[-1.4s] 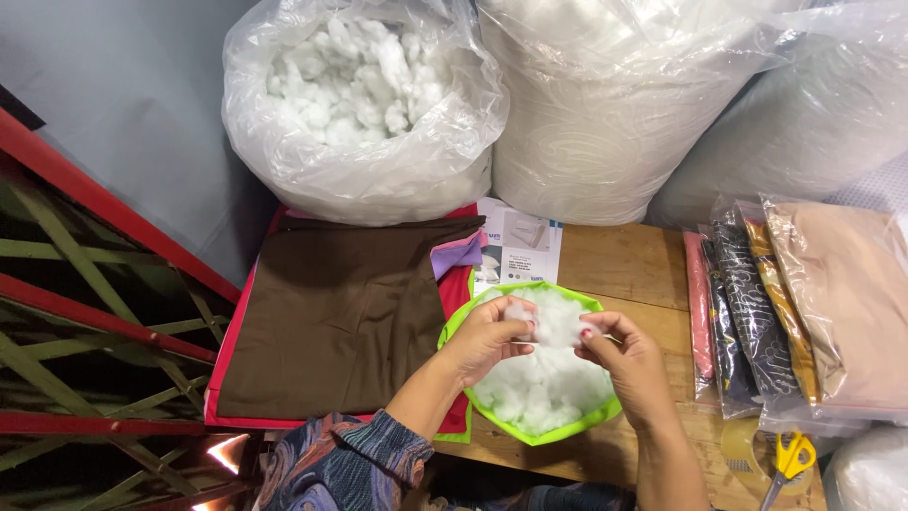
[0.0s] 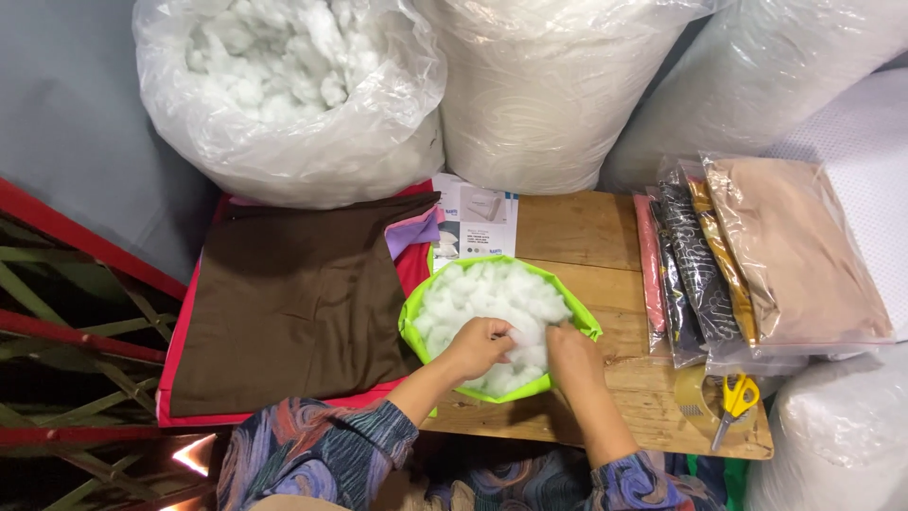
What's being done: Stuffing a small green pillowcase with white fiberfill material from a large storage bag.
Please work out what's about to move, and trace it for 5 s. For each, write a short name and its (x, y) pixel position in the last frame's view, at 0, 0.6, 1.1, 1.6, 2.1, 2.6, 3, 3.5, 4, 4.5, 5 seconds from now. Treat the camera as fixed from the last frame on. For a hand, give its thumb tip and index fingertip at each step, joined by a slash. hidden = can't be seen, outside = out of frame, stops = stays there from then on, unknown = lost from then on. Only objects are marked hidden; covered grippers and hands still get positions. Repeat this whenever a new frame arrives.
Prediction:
small tuft of white fiberfill: (524, 335) (504, 323) (507, 316) hidden hidden hidden hidden hidden hidden hidden hidden
left hand: (513, 341)/(521, 341) (493, 336)/(492, 298) (428, 301)/(425, 286) (410, 314)/(409, 320) (422, 297)/(421, 280) (430, 283)/(437, 282) (473, 306)/(475, 286) (483, 373)/(484, 315) (488, 357)/(480, 319) (488, 381)/(488, 297) (489, 378)/(492, 300)
right hand: (557, 343)/(553, 345) (506, 339)/(506, 317) (490, 322)/(502, 306) (436, 338)/(427, 330) (482, 287)/(486, 267) (463, 334)/(469, 310) (499, 304)/(488, 287) (490, 365)/(498, 309) (518, 359)/(494, 311) (490, 336)/(499, 295) (507, 330)/(505, 293)

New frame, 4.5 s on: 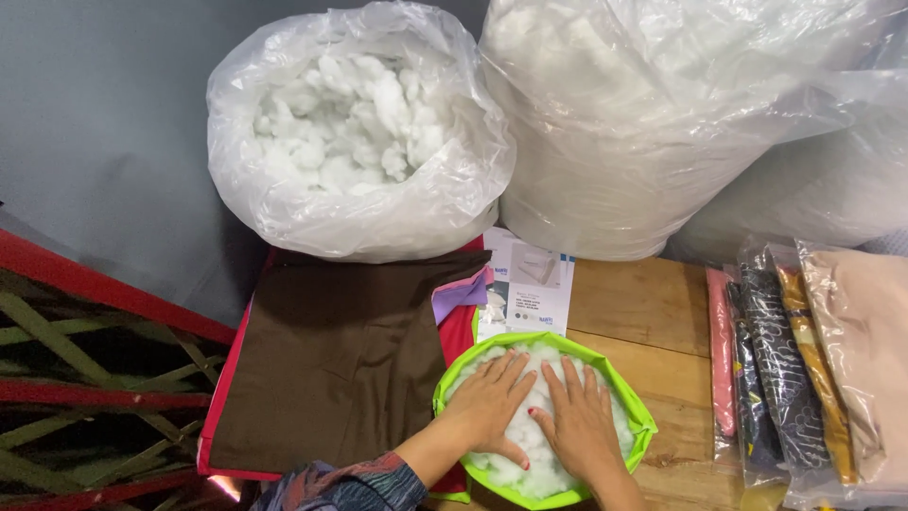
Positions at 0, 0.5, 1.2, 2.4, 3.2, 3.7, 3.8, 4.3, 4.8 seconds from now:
handful of white fiberfill: hidden hidden hidden hidden (367, 86) (364, 99) (376, 113) (379, 71) (412, 20)
left hand: (527, 470)/(534, 372) (529, 470)/(538, 377) (508, 450)/(530, 375) (387, 190)/(382, 157) (367, 119)/(361, 92) (347, 118)/(348, 136) (353, 136)/(338, 136) (363, 151)/(369, 143) (441, 164)/(404, 106)
right hand: (532, 411)/(545, 365) (552, 415)/(552, 371) (552, 462)/(541, 385) (410, 182)/(397, 138) (401, 122)/(392, 100) (364, 177)/(361, 117) (394, 160)/(393, 123) (372, 84)/(380, 62) (407, 16)/(419, 4)

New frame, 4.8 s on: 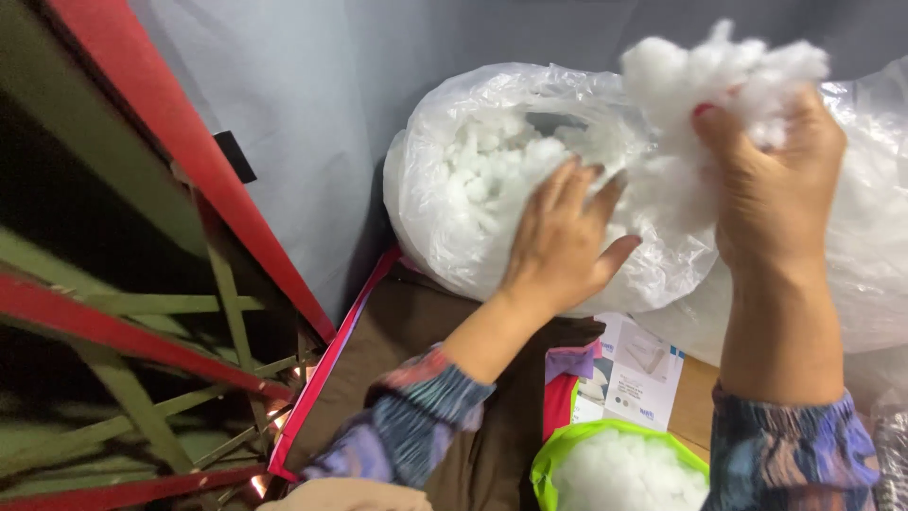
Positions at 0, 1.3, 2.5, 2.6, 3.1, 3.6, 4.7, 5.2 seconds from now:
handful of white fiberfill: (709, 111) (668, 482) (671, 497) (663, 488) (662, 481) (674, 499) (666, 489) (639, 454)
left hand: (640, 242)/(626, 178) (671, 465)/(660, 478) (669, 482)/(659, 487) (659, 480)/(649, 476) (698, 504)/(681, 454) (665, 465)/(656, 456) (668, 502)/(664, 470) (638, 463)/(628, 437)
right hand: (705, 105)/(728, 100) (632, 491)/(646, 466) outside/(688, 464) (662, 507)/(675, 473) (657, 501)/(660, 480) outside/(718, 481) outside outside

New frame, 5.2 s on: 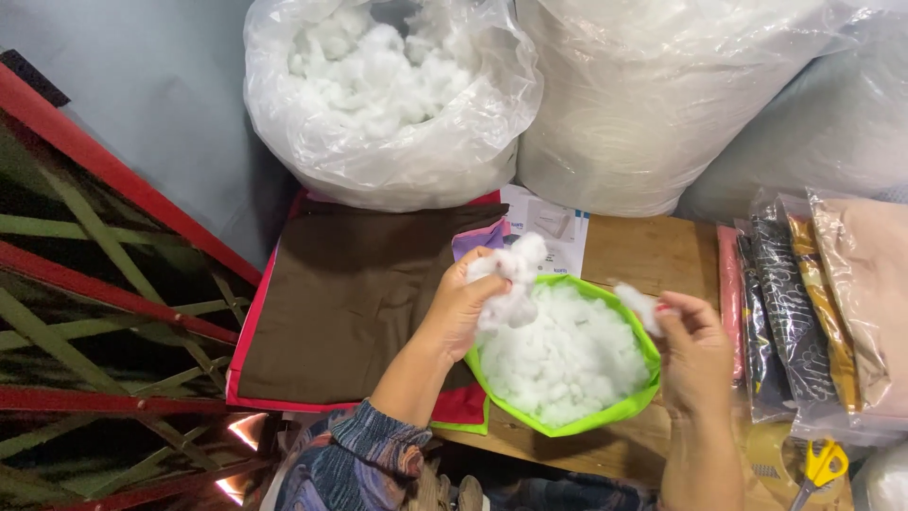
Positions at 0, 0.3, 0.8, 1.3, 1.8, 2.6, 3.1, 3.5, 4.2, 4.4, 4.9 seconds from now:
handful of white fiberfill: (509, 280) (519, 286) (534, 317) (542, 319) (596, 334) (551, 334) (536, 337) (525, 324) (505, 306) (509, 309) (512, 313)
left hand: (509, 286)/(497, 268) (523, 295)/(512, 274) (531, 325)/(531, 304) (540, 325)/(537, 309) (581, 349)/(587, 329) (556, 343)/(554, 316) (527, 342)/(540, 309) (527, 337)/(532, 302) (510, 312)/(502, 278) (515, 315)/(513, 288) (517, 316)/(518, 288)
right hand: (658, 313)/(664, 301) (619, 333)/(615, 314) (554, 375)/(570, 348) (558, 362)/(564, 324) (619, 341)/(623, 305) (645, 329)/(628, 317) (567, 350)/(558, 325) (629, 329)/(623, 328) (678, 326)/(675, 317) (612, 337)/(608, 337) (539, 381)/(537, 348)

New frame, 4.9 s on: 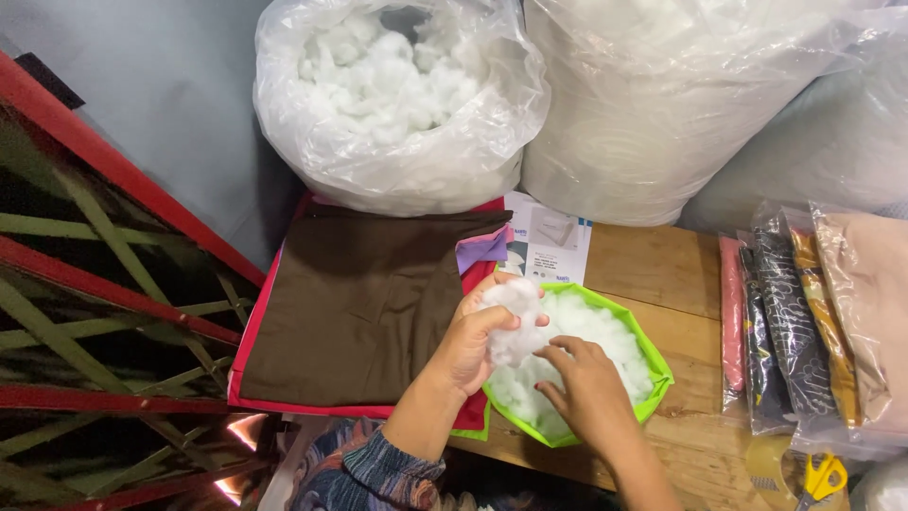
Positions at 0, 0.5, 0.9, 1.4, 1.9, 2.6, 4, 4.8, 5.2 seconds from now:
handful of white fiberfill: (514, 319) (515, 320) (522, 325) (530, 327) (515, 316) (494, 314) (594, 358) (562, 333) (567, 327)
left hand: (518, 322)/(520, 294) (520, 325)/(519, 295) (527, 329)/(527, 297) (534, 333)/(540, 301) (521, 319)/(519, 289) (499, 321)/(499, 289) (594, 373)/(612, 335) (550, 340)/(579, 288) (582, 330)/(575, 290)
right hand: (539, 387)/(537, 354) (631, 336)/(632, 333) (579, 382)/(584, 393) (552, 414)/(534, 401) (527, 382)/(535, 352) (504, 382)/(514, 369) (629, 340)/(620, 330) (630, 325)/(634, 303) (587, 347)/(586, 326)

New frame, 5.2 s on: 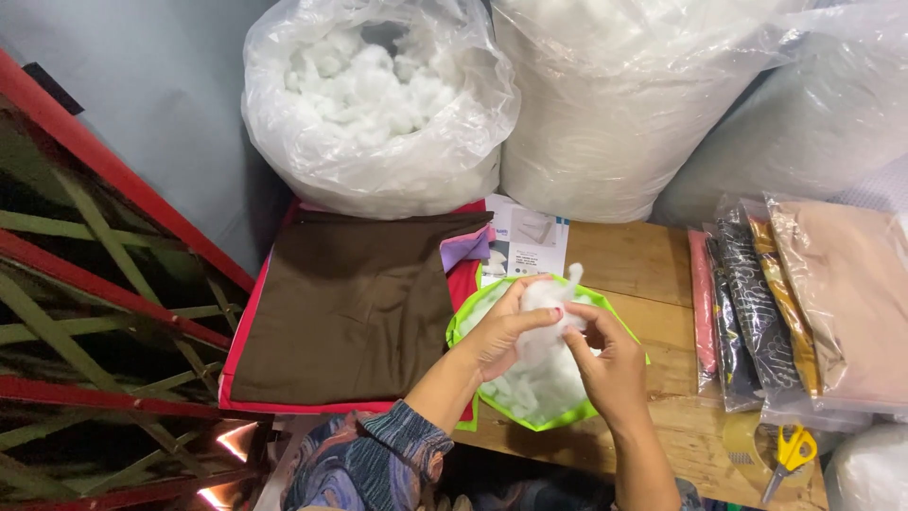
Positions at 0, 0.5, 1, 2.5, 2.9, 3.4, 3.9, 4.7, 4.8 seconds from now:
handful of white fiberfill: (548, 312) (540, 311) (541, 318) (505, 283) (504, 282) (514, 286) (536, 317) (519, 385) (522, 388)
left hand: (560, 311)/(554, 278) (539, 322)/(544, 285) (545, 289)/(549, 288) (501, 293)/(495, 260) (504, 298)/(500, 265) (509, 301)/(506, 268) (518, 337)/(521, 299) (519, 402)/(527, 359) (521, 404)/(523, 364)
right hand: (567, 331)/(566, 311) (627, 318)/(642, 295) (552, 341)/(570, 297) (582, 330)/(582, 319) (559, 363)/(549, 344) (515, 356)/(511, 328) (557, 343)/(559, 327) (542, 385)/(545, 367) (550, 381)/(552, 368)

